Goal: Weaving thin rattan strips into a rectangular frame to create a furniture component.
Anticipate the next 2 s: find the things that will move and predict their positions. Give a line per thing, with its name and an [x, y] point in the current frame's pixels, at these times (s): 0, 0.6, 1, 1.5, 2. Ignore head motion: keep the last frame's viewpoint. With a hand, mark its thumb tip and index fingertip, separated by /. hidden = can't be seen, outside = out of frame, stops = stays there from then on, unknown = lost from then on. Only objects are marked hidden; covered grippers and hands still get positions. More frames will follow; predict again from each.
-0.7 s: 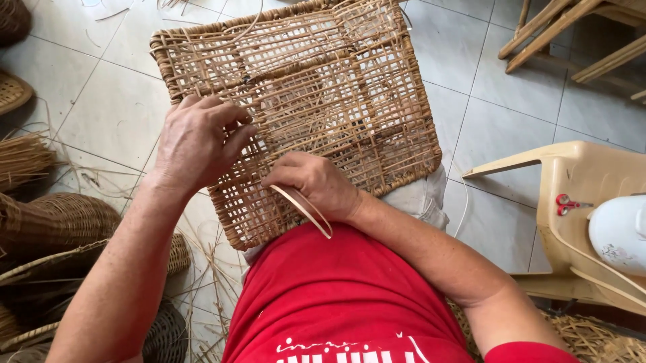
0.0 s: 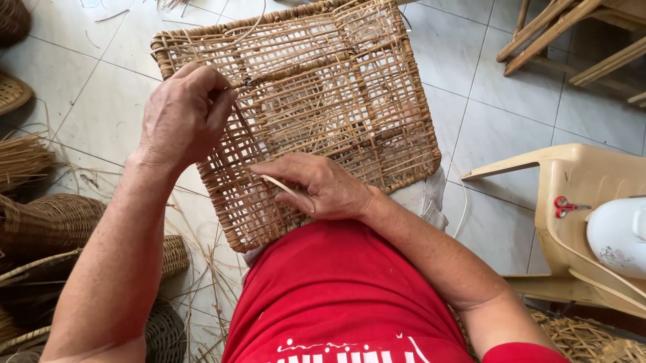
thin rattan strip: [286, 189] [294, 186] [292, 198] [298, 193] [258, 179]
left hand: [227, 97]/[223, 88] [266, 179]/[270, 163] [271, 184]/[275, 181] [295, 226]/[301, 220] [248, 166]/[241, 155]
right hand: [274, 195]/[254, 171] [294, 192]/[293, 197] [295, 193]/[293, 201] [280, 186]/[272, 184] [276, 207]/[265, 186]

